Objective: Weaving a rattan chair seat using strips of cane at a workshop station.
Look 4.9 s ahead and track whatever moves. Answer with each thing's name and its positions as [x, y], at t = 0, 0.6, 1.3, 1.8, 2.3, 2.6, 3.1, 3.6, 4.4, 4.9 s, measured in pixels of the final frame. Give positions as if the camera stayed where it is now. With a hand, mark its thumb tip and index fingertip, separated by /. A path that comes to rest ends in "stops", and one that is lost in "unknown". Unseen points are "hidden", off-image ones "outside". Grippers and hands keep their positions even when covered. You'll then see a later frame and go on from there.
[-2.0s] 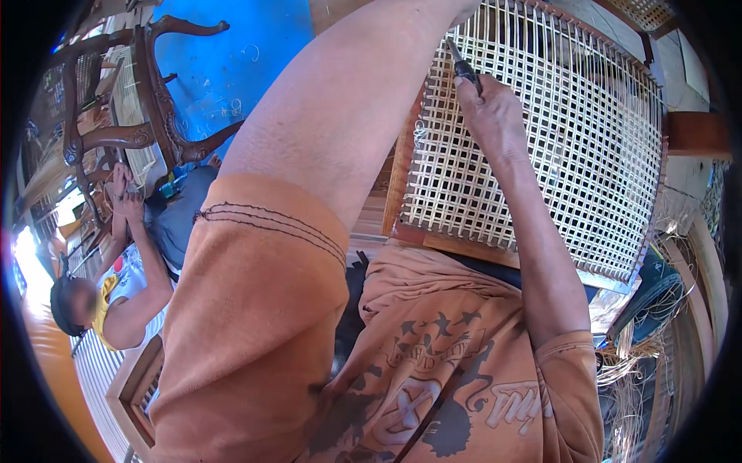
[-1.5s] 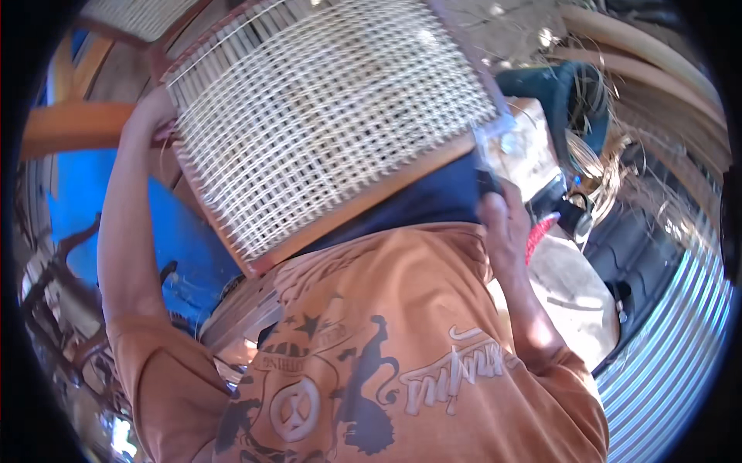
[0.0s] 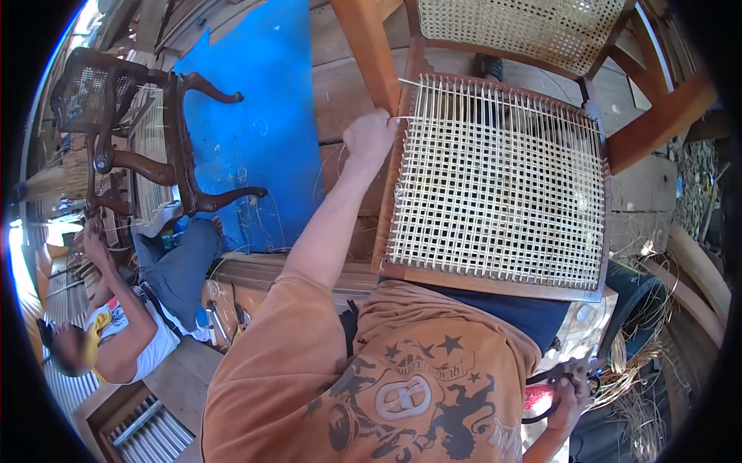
metal snips with black loop handles: [547, 389] [490, 117] [469, 84] [593, 303] [530, 367] [530, 367] [530, 367] [530, 367] [530, 367] hidden
cotton swab: hidden hidden hidden hidden hidden hidden hidden [592, 303] [602, 297] [384, 148]
short cane strip: [399, 118] [405, 120] [397, 122] [375, 136] [422, 199] [449, 238] [485, 296] [492, 295] [508, 286] [365, 171]
left hand: [396, 123]/[383, 124] [394, 124]/[392, 121] [392, 122]/[391, 120] [373, 143]/[369, 140] [449, 208]/[444, 207] [507, 276]/[504, 271] [569, 326]/[576, 306] [571, 324]/[577, 304] [583, 312]/[589, 305] [396, 164]/[398, 163]
right hand: [563, 377]/[570, 360] [467, 118]/[470, 118] [435, 112]/[430, 109] [580, 288]/[587, 286] [563, 342]/[567, 343] [577, 322]/[578, 321] [587, 333]/[589, 330] [592, 312]/[595, 307] [599, 311]/[599, 303] [439, 145]/[437, 138]

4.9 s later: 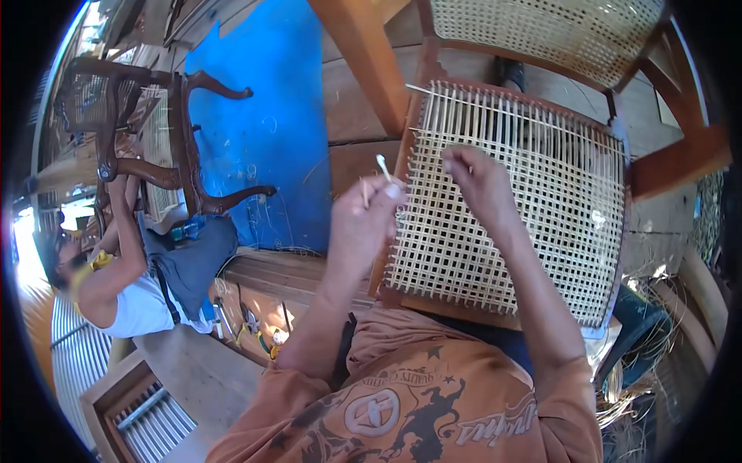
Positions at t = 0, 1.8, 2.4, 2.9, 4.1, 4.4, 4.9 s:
cotton swab: [385, 170] [408, 139] [409, 139] [397, 138] [385, 138] [380, 136] [377, 135]
short cane strip: [364, 194] [387, 147] [385, 146] [377, 158] [369, 163] [362, 161] [358, 159]
left hand: [397, 189]/[401, 186] [401, 152]/[408, 157] [403, 149]/[408, 153] [397, 151]/[403, 152] [389, 154]/[393, 153] [382, 151]/[387, 150] [382, 149]/[385, 148]
right hand: [448, 166]/[446, 158] [424, 133]/[424, 110] [425, 132]/[427, 108] [428, 134]/[422, 124] [430, 133]/[421, 123] [430, 131]/[427, 121] [421, 116]/[410, 112]

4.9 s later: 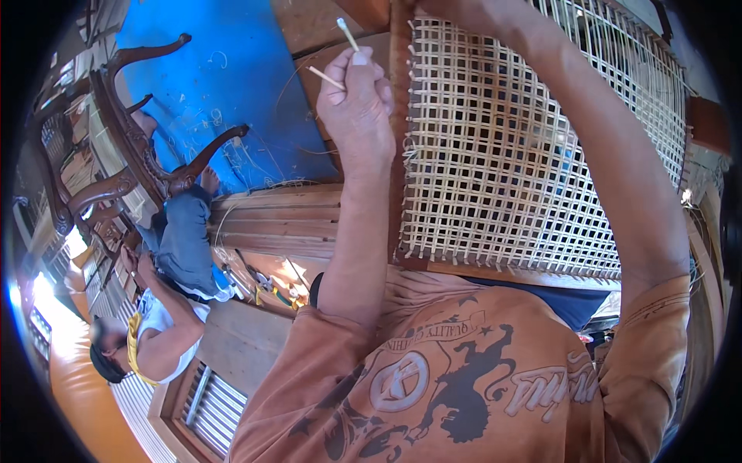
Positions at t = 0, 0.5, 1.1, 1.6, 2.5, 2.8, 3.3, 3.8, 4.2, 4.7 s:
small black-handled pliers: hidden hidden hidden [574, 315] [577, 304] [581, 325] [588, 374] [583, 339] hidden hidden
cotton swab: [349, 36] [519, 141] [607, 303] hidden hidden hidden hidden hidden hidden hidden
short cane strip: [327, 79] [437, 220] [531, 294] [509, 282] [493, 283] [490, 280] [486, 303] [506, 295] [520, 289] [537, 281]
left hand: [361, 56]/[365, 53] [509, 185]/[513, 153] [575, 321]/[583, 308] [573, 293]/[570, 289] [570, 285]/[564, 279] [572, 290]/[568, 284] [579, 326]/[578, 321] [565, 300]/[565, 295] [659, 380]/[662, 360] [577, 328]/[563, 325]
right hand: outside [561, 156]/[546, 135] [609, 305]/[610, 301] [584, 310]/[586, 306] [566, 278]/[567, 273] [574, 281]/[574, 277] [598, 324]/[595, 318] [557, 317]/[556, 312] [535, 311]/[531, 312] [570, 334]/[575, 331]

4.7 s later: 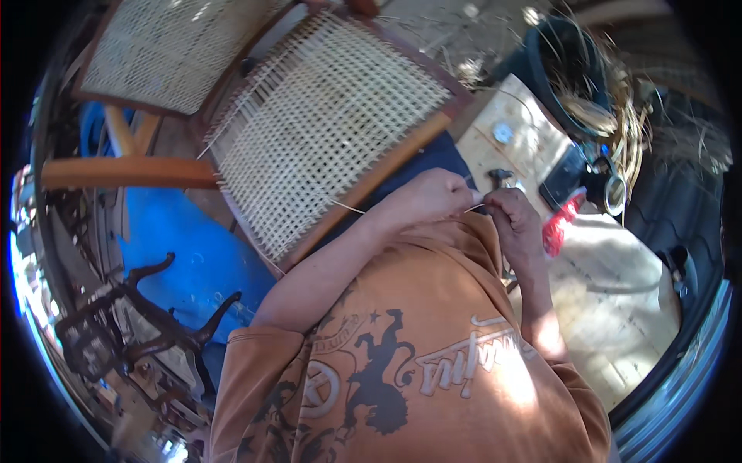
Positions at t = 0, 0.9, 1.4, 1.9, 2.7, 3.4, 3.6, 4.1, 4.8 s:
short cane strip: [350, 208] [314, 253] [304, 245] [273, 255] hidden hidden hidden [257, 249] hidden
left hand: [476, 196]/[463, 211] [406, 158]/[411, 170] [395, 199]/[385, 200] [309, 182]/[321, 198] [247, 170]/[236, 171] [252, 171]/[259, 172] [253, 170]/[259, 172] [215, 181]/[216, 185] [216, 170]/[214, 174]
right hand: [493, 208]/[489, 201] [418, 181]/[413, 153] [408, 190]/[401, 187] [334, 179]/[328, 178] [224, 154]/[221, 155] [227, 165]/[222, 169] [230, 164]/[225, 170] [221, 148]/[210, 149] [426, 70]/[425, 60]

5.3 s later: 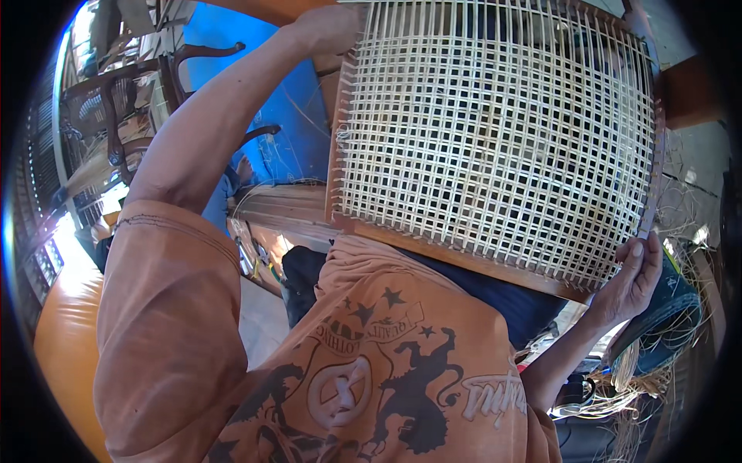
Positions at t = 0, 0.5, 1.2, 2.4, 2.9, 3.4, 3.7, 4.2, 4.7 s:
long cane strand: hidden hidden [499, 233] hidden [683, 184] [651, 81] [652, 89] [648, 90] [652, 66]
left hand: [347, 33]/[342, 29] [384, 44]/[394, 35] [515, 251]/[531, 194] unknown
right hand: [640, 247]/[650, 232] [641, 241]/[655, 230] [472, 249]/[473, 226] unknown

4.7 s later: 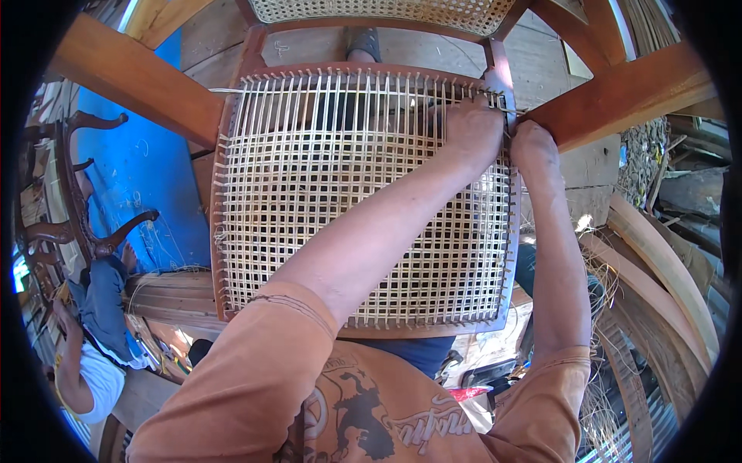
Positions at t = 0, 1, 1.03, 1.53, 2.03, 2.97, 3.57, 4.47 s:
long cane strand: [510, 111] [506, 135] [506, 134] [512, 135] [516, 125] [501, 108] [500, 109] [510, 129]
left hand: [490, 130]/[489, 124] [516, 152]/[521, 152] [516, 152]/[521, 152] [506, 164]/[503, 136] [503, 153]/[505, 139] [493, 125]/[481, 121] [510, 108]/[484, 110] [516, 158]/[500, 152]
right hand: [517, 133]/[521, 137] [519, 131]/[522, 135] [519, 131]/[522, 136] [521, 132]/[528, 139] [523, 131]/[526, 135] [508, 114]/[503, 115] [500, 91]/[504, 102] [519, 131]/[520, 141]

